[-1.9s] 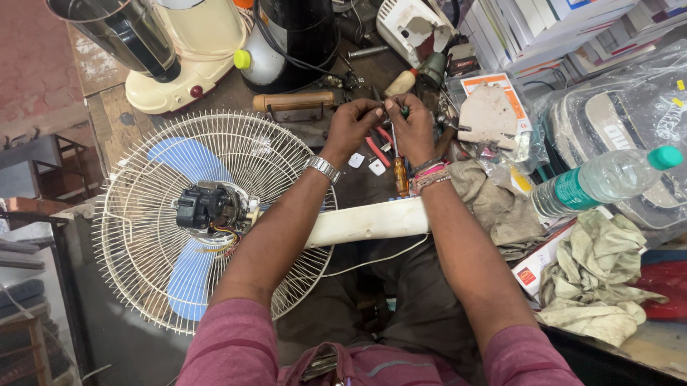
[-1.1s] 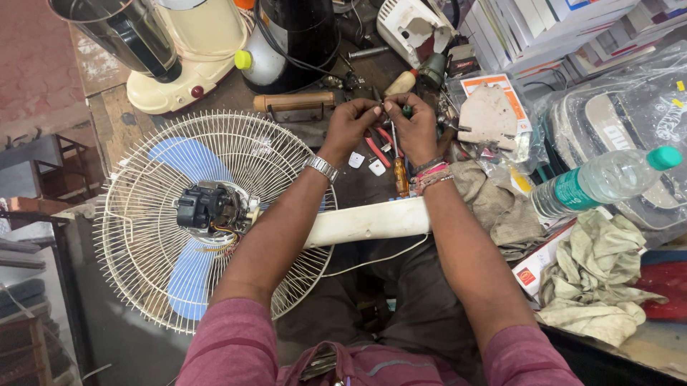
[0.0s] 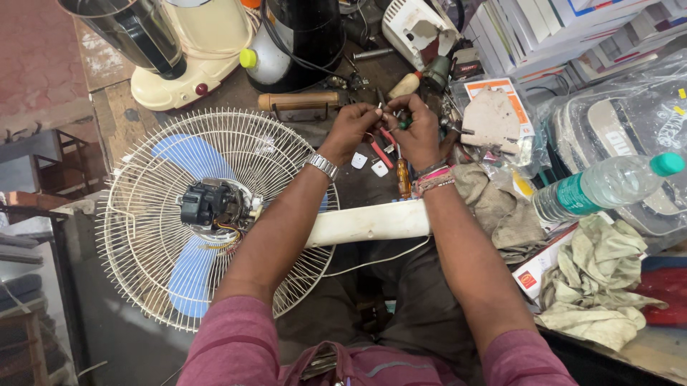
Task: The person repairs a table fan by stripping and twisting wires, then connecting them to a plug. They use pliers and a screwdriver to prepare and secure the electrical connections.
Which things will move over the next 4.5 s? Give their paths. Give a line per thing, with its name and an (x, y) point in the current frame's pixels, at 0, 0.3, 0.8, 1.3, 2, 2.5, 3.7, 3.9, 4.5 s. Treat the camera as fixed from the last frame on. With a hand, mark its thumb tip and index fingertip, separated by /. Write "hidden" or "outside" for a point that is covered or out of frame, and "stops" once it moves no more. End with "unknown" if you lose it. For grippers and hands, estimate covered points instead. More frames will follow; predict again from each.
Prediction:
green-handled screwdriver: (403, 122) (411, 120) (411, 121) (414, 120) (411, 121) (411, 121) (408, 121) (418, 125) (336, 316)
right hand: (386, 115)/(393, 107) (392, 111)/(410, 95) (393, 110)/(414, 94) (393, 109)/(415, 93) (392, 107)/(412, 95) (393, 106)/(410, 96) (393, 103)/(405, 96) (402, 110)/(408, 104) (338, 307)/(330, 291)

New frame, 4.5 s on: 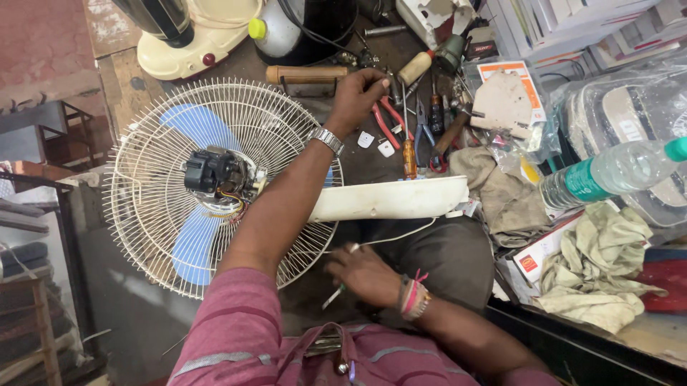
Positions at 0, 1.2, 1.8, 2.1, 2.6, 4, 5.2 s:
green-handled screwdriver: (337, 292) (356, 266) (295, 301) (299, 280) (513, 27) (496, 64) (365, 149)
white fan power cord: (392, 238) (438, 95) (454, 112) (456, 114) (450, 64) (467, 74) (324, 83)
small metal plug pin: (389, 79) (385, 76) (380, 73) (380, 75) hidden (418, 163) hidden
left hand: (386, 82)/(387, 84) (383, 79)/(385, 81) (379, 75)/(380, 76) (378, 76)/(379, 78) (377, 73)/(379, 76) (411, 167)/(419, 172) (316, 33)/(320, 30)
right hand: (339, 283)/(332, 267) (373, 243)/(353, 232) (304, 294)/(285, 280) (315, 270)/(293, 252) (472, 40)/(458, 49) (491, 37)/(500, 38) (349, 156)/(346, 153)

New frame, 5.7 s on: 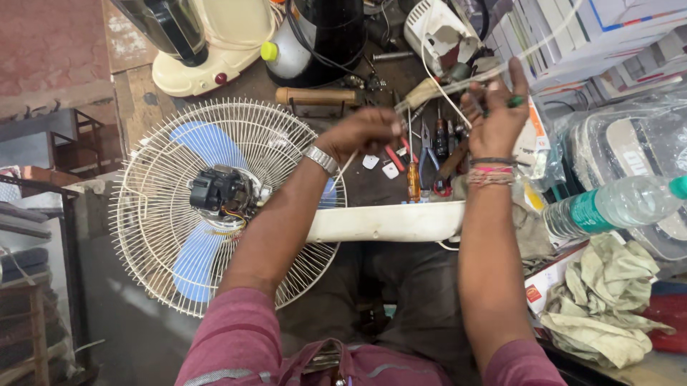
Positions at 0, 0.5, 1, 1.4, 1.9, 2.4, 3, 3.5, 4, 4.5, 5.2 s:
green-handled screwdriver: (513, 102) (368, 149) (442, 110) (464, 103) (450, 105) (445, 104) (436, 108) (442, 107) (448, 106) (443, 107) (437, 107)
white fan power cord: (451, 88) (399, 57) (420, 64) (453, 60) (438, 66) (429, 64) (426, 67) (432, 68) (435, 68) (430, 68) (424, 70)
small metal plug pin: hidden hidden hidden (401, 113) (397, 109) (401, 112) (402, 105) (393, 95) hidden hidden (404, 112)
left hand: (398, 129)/(398, 133) (374, 82)/(379, 80) (373, 81)/(377, 77) (398, 117)/(400, 119) (395, 112)/(397, 110) (395, 114)/(396, 108) (399, 108)/(396, 102) (391, 98)/(390, 92) (397, 113)/(398, 105) (397, 117)/(399, 109) (397, 116)/(403, 115)
right hand: (490, 82)/(506, 65) (345, 164)/(353, 144) (424, 114)/(424, 111) (438, 98)/(448, 95) (430, 96)/(438, 96) (424, 99)/(436, 95) (411, 107)/(421, 96) (418, 104)/(429, 100) (426, 98)/(437, 100) (424, 98)/(437, 97) (419, 101)/(432, 97)

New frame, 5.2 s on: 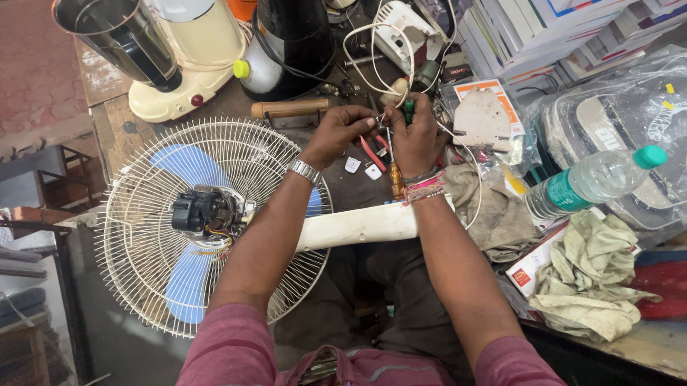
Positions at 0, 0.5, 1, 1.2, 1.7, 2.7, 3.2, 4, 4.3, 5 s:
green-handled screwdriver: (409, 109) (404, 111) (401, 112) (401, 113) (379, 123) (378, 121) (375, 119) (372, 120) (375, 122) (381, 136)
white fan power cord: (392, 75) (388, 78) (384, 79) (383, 79) (355, 86) (361, 89) (362, 85) (367, 82) stops
small metal plug pin: (379, 117) (377, 120) (375, 121) (375, 123) (345, 101) (352, 104) stops
left hand: (372, 122)/(378, 120) (373, 122)/(377, 127) (372, 122)/(372, 128) (371, 123)/(371, 128) (342, 100)/(342, 103) (350, 100)/(353, 100) (351, 100)/(355, 99) (351, 99)/(359, 99) stops
right hand: (390, 105)/(402, 100) (385, 108)/(396, 107) (380, 111)/(392, 108) (380, 112)/(391, 107) (379, 124)/(380, 111) (376, 128)/(379, 115) (378, 119)/(388, 111) (376, 122)/(383, 111) stops

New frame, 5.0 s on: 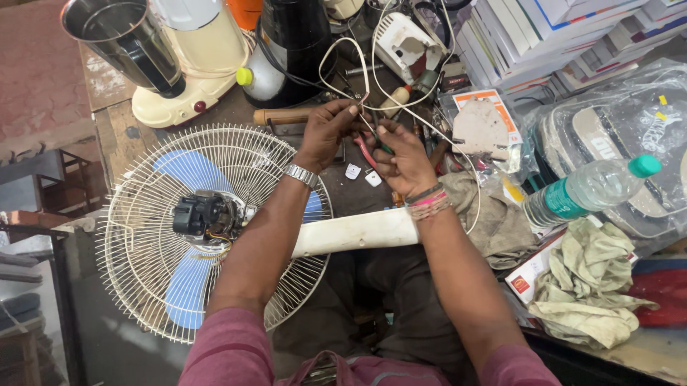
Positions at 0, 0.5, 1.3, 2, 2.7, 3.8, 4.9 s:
green-handled screwdriver: (381, 143) (370, 130) (373, 131) (406, 116) (403, 131) (428, 122) (439, 119)
white fan power cord: (368, 91) (370, 89) (371, 94) (381, 94) (389, 99) (401, 105) (407, 106)
small metal plug pin: (357, 110) (360, 114) (361, 114) (370, 123) hidden hidden hidden
left hand: (352, 107)/(361, 108) (356, 112)/(362, 113) (356, 112)/(363, 111) (363, 127)/(375, 123) (351, 112)/(357, 108) (362, 168)/(365, 165) (375, 130)/(374, 125)
right hand: (375, 131)/(380, 120) (373, 135)/(382, 120) (379, 131)/(381, 124) (394, 118)/(395, 104) (374, 129)/(394, 95) (403, 108)/(429, 94) (412, 106)/(435, 95)

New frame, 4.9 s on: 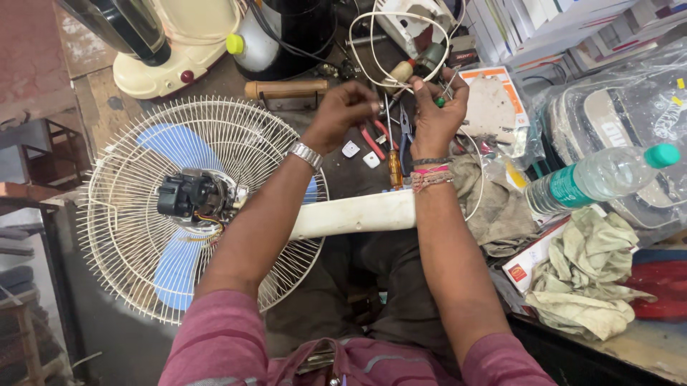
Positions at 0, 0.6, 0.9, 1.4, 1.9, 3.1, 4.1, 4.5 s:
green-handled screwdriver: (441, 99) (407, 108) stops
white fan power cord: (408, 84) (384, 74) (383, 74) (377, 75) stops
left hand: (373, 109)/(373, 103) (372, 99)/(375, 94) (374, 101)/(379, 93) (373, 99)/(374, 89) (373, 98)/(374, 90) (370, 97)/(367, 92) (374, 107)/(372, 100) (373, 105)/(371, 97)
right hand: (413, 84)/(438, 72) (381, 98)/(406, 77) stops

